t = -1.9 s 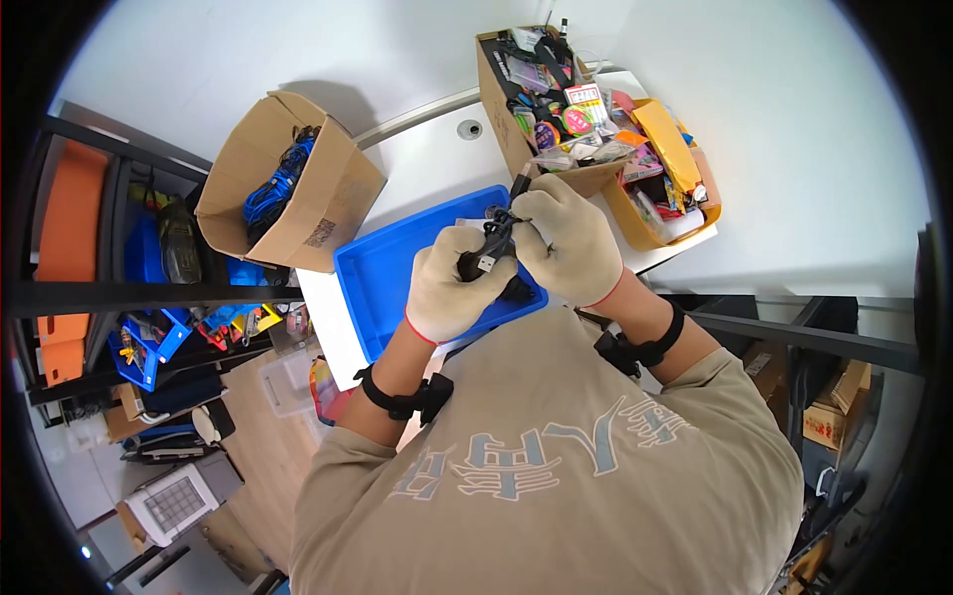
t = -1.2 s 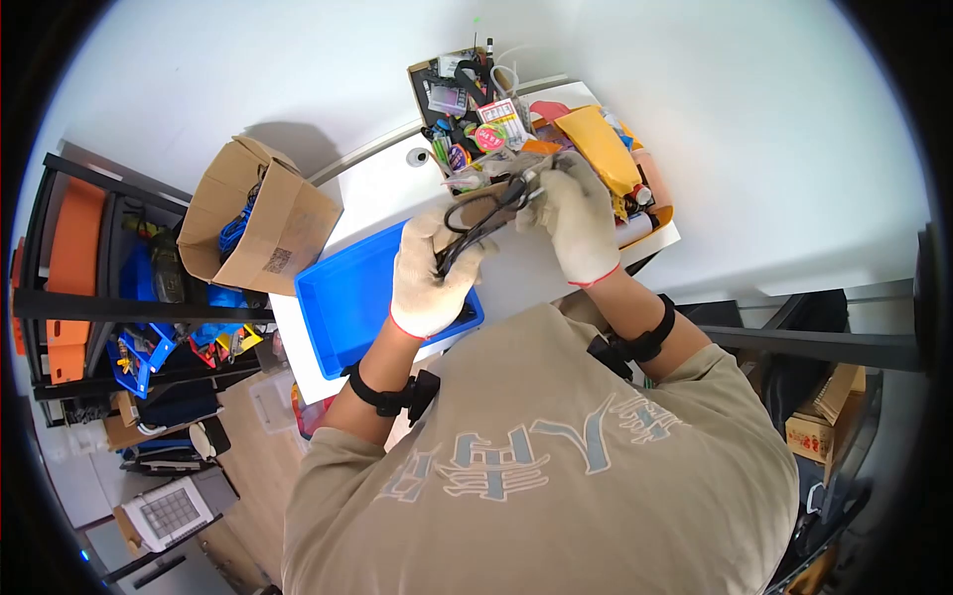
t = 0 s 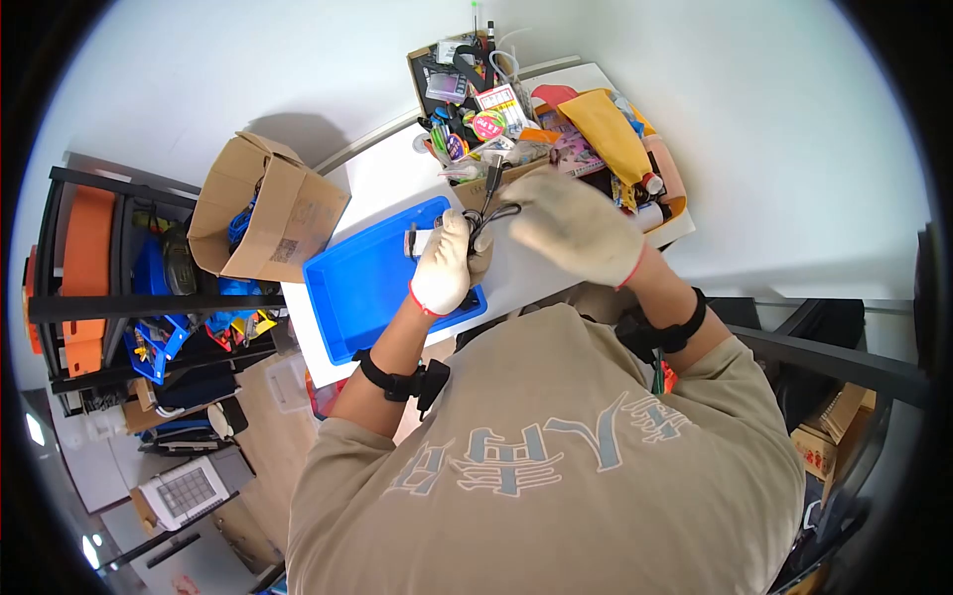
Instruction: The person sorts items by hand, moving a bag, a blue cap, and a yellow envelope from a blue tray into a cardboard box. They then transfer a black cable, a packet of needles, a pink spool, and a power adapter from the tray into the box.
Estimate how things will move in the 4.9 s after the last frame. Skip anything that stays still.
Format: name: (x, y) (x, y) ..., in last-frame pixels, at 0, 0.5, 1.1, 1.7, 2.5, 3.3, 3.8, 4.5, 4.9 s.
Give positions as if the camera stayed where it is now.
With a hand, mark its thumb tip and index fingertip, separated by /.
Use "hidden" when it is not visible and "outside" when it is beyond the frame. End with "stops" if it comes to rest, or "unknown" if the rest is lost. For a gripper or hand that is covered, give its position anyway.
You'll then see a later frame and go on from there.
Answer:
black USB cable: (482, 220) (459, 231) (468, 253) (488, 244) (490, 227) (471, 210) (474, 172) (477, 191) (491, 190)
left hand: (450, 220)/(467, 250) (432, 205)/(464, 243) (436, 192)/(487, 233) (500, 273)/(504, 273) (484, 201)/(480, 241) (467, 187)/(448, 222) (431, 164)/(441, 212) (450, 187)/(462, 240) (470, 198)/(451, 226)
right hand: (521, 217)/(514, 197) (494, 201)/(496, 214) (473, 217)/(469, 212) (496, 248)/(496, 239) (494, 233)/(508, 213) (491, 230)/(501, 224) (463, 213)/(463, 213) (464, 199)/(459, 200) (478, 210)/(503, 225)

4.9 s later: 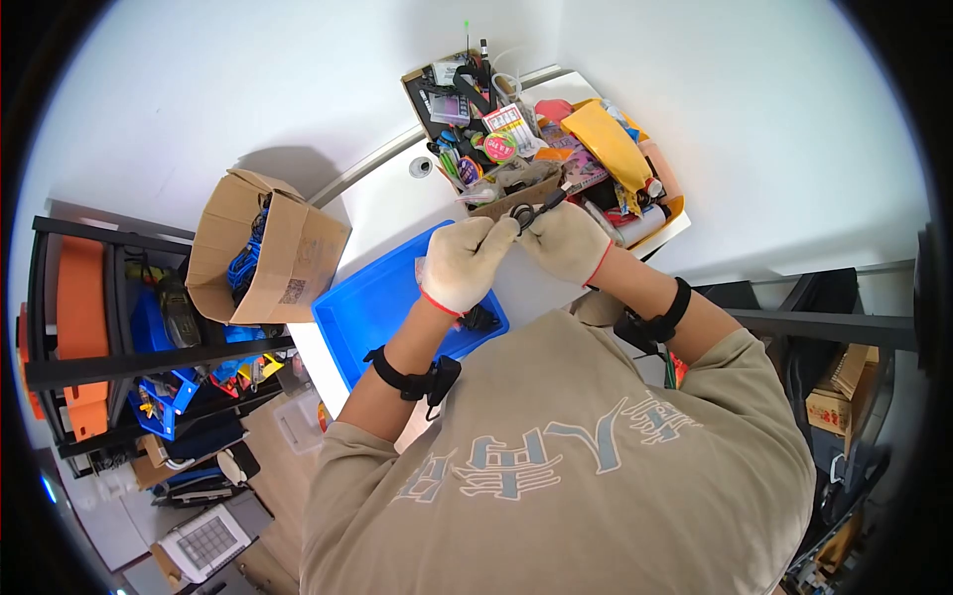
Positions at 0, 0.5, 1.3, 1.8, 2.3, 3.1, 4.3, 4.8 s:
black USB cable: (526, 214) (517, 255) (508, 248) (510, 261) (509, 284) (495, 262) (469, 215) (479, 217)
left hand: (512, 225)/(492, 253) (505, 250)/(488, 264) (492, 230)/(490, 242) (497, 263)/(489, 279) (496, 274)/(491, 289) (477, 250)/(472, 267) (429, 241)/(445, 228) (461, 223)/(463, 217)
right hand: (514, 235)/(536, 247) (544, 277)/(542, 276) (527, 285)/(526, 281) (509, 277)/(495, 271) (522, 254)/(516, 241) (506, 277)/(492, 255) (485, 217)/(478, 203) (477, 222)/(475, 199)

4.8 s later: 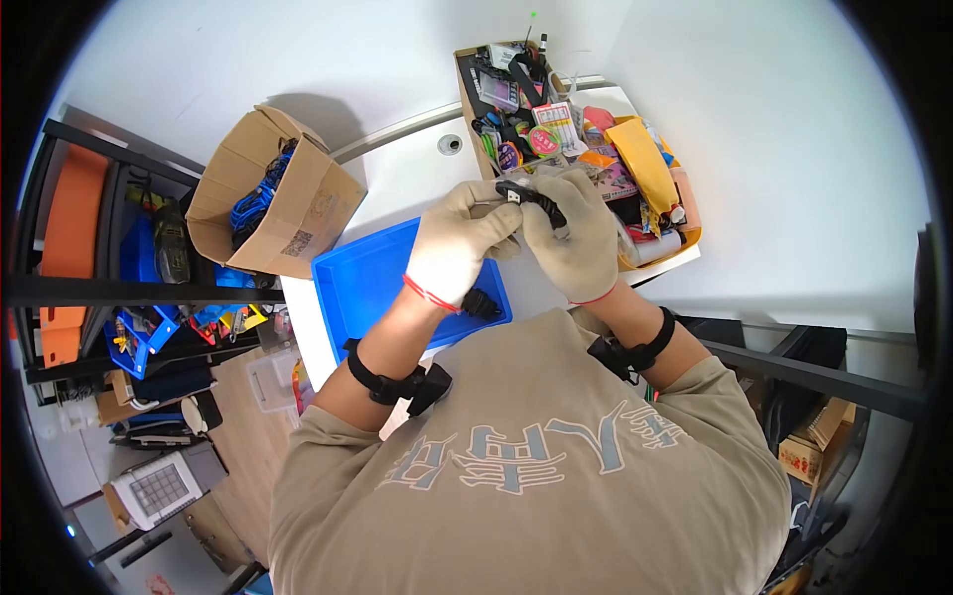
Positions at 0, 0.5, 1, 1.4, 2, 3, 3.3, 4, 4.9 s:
black USB cable: (533, 202) (525, 212) (502, 237) (502, 240) (513, 242) (227, 171) hidden hidden hidden
black power adapter: (481, 305) (481, 305) (481, 305) (481, 305) (481, 305) (481, 305) (481, 305) (472, 304) (405, 281)
left hand: (514, 204)/(512, 199) (510, 252)/(506, 197) (506, 260)/(499, 201) (502, 239)/(502, 197) (472, 204)/(479, 205) (242, 175)/(232, 171) (275, 172)/(278, 173) (378, 305)/(382, 301) (378, 314)/(386, 266)
right hand: (531, 206)/(536, 183) (525, 232)/(528, 199) (503, 268)/(502, 227) (513, 272)/(509, 232) (522, 267)/(522, 234) (424, 270)/(413, 227) (447, 269)/(449, 236) (473, 313)/(471, 286) (389, 315)/(367, 250)

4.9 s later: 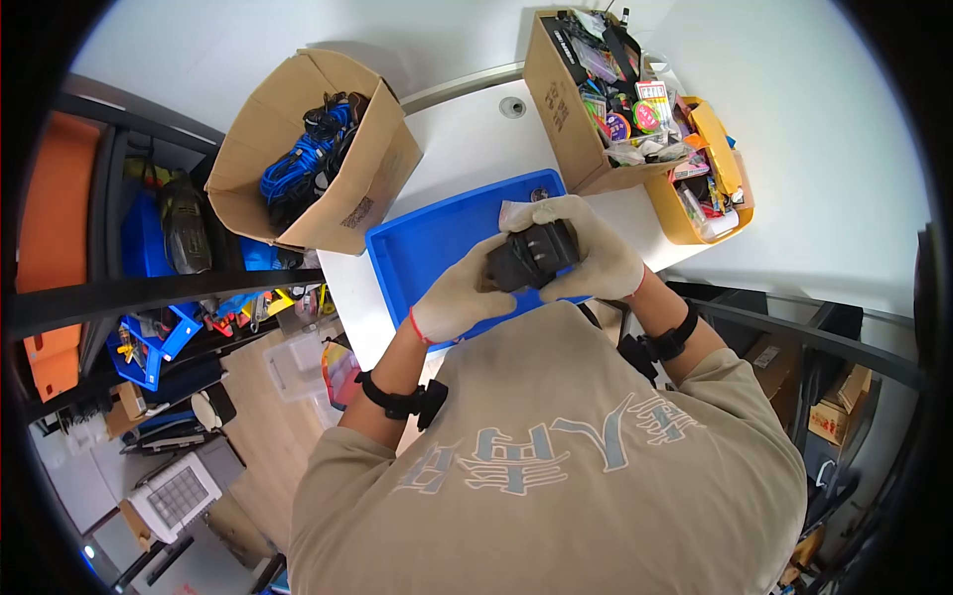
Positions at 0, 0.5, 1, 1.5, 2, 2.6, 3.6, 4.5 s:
black power adapter: (532, 256) (438, 180) (310, 167) hidden hidden hidden hidden hidden
white and yellow packet of needles: (515, 214) (515, 214) (515, 214) (515, 214) (511, 217) (542, 190) (676, 56) hidden
left hand: (510, 295)/(502, 238) (422, 214)/(410, 178) (325, 174)/(316, 193) (323, 167)/(314, 182) (415, 248)/(414, 238) (524, 209)/(530, 186) (644, 169)/(642, 146) (615, 154)/(613, 142)
right hand: (544, 298)/(533, 221) (525, 256)/(522, 166) (545, 277)/(531, 233) (548, 237)/(542, 207) (508, 222)/(505, 215) (577, 247)/(578, 242) (684, 61)/(682, 74) (664, 99)/(658, 98)

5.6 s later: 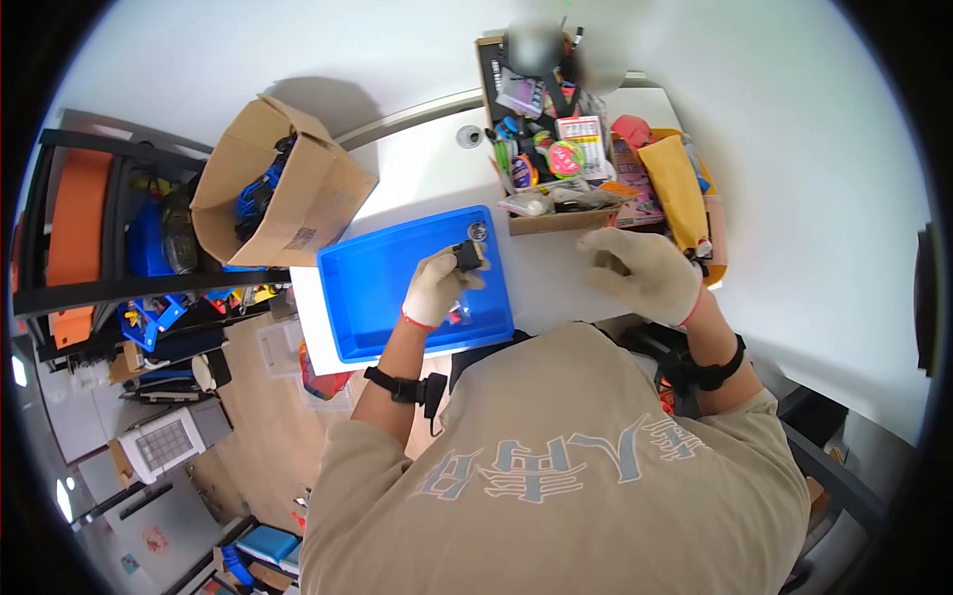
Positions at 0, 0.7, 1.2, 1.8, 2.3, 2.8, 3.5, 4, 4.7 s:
small black plug: (468, 256) (337, 296) (288, 290) (236, 183) hidden hidden hidden hidden hidden
clear bag with red item: (457, 314) (457, 314) (457, 314) (457, 314) (457, 314) (456, 307) (354, 303) (357, 309) (495, 266)
left hand: (457, 255)/(480, 251) (333, 305)/(348, 294) (291, 301)/(290, 289) (239, 178)/(252, 177) (271, 174)/(280, 166) (328, 282)/(336, 274) (340, 331)/(350, 321) (346, 330)/(356, 315) (479, 276)/(492, 255)
right hand: (595, 274)/(588, 248) (337, 317)/(322, 278) (296, 293)/(297, 284) (326, 294)/(333, 281) (436, 295)/(447, 283) (450, 308)/(446, 283) (336, 290)/(345, 282) (338, 328)/(334, 308) (488, 290)/(501, 244)

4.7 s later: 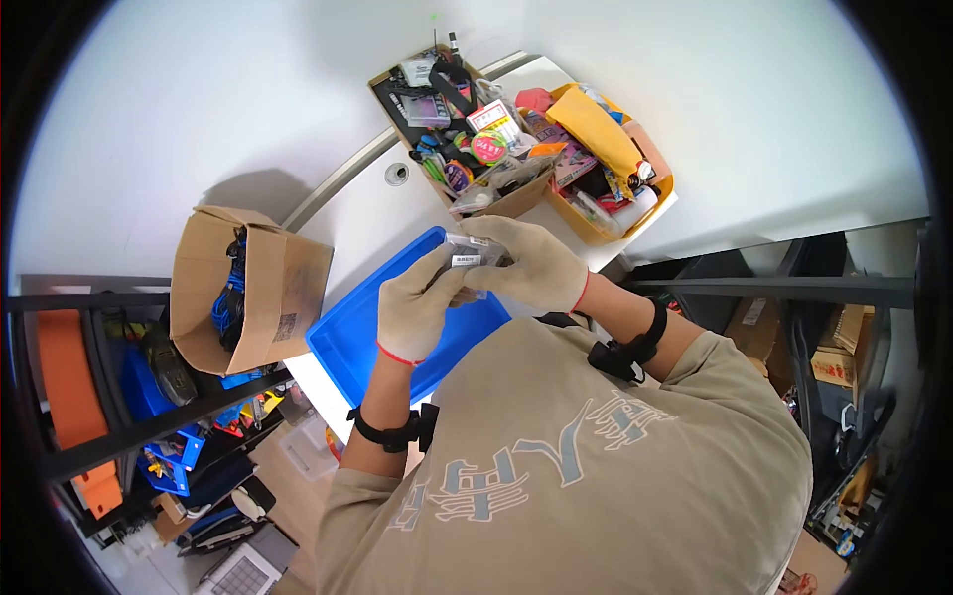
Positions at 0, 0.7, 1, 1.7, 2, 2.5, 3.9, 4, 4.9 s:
clear bag with red item: (469, 257) (552, 96) (486, 87) (422, 107) (438, 139) (444, 133) stops
small round metal piece: (439, 253) (439, 253) (439, 253) (439, 253) (439, 253) (442, 252) (477, 134) (473, 134) hidden
left hand: (460, 271)/(462, 250) (478, 186)/(444, 165) (490, 160)/(463, 133) (491, 168)/(481, 149) (403, 223)/(395, 222) (446, 259)/(435, 253) (417, 300)/(432, 298) (417, 297)/(432, 293) (395, 313)/(395, 303)
right hand: (473, 276)/(466, 233) (563, 104)/(551, 86) (501, 77)/(483, 70) (451, 108)/(437, 108) (465, 134)/(455, 137) (499, 116)/(486, 112) (480, 131)/(488, 124) (478, 136)/(488, 131) (574, 123)/(578, 117)

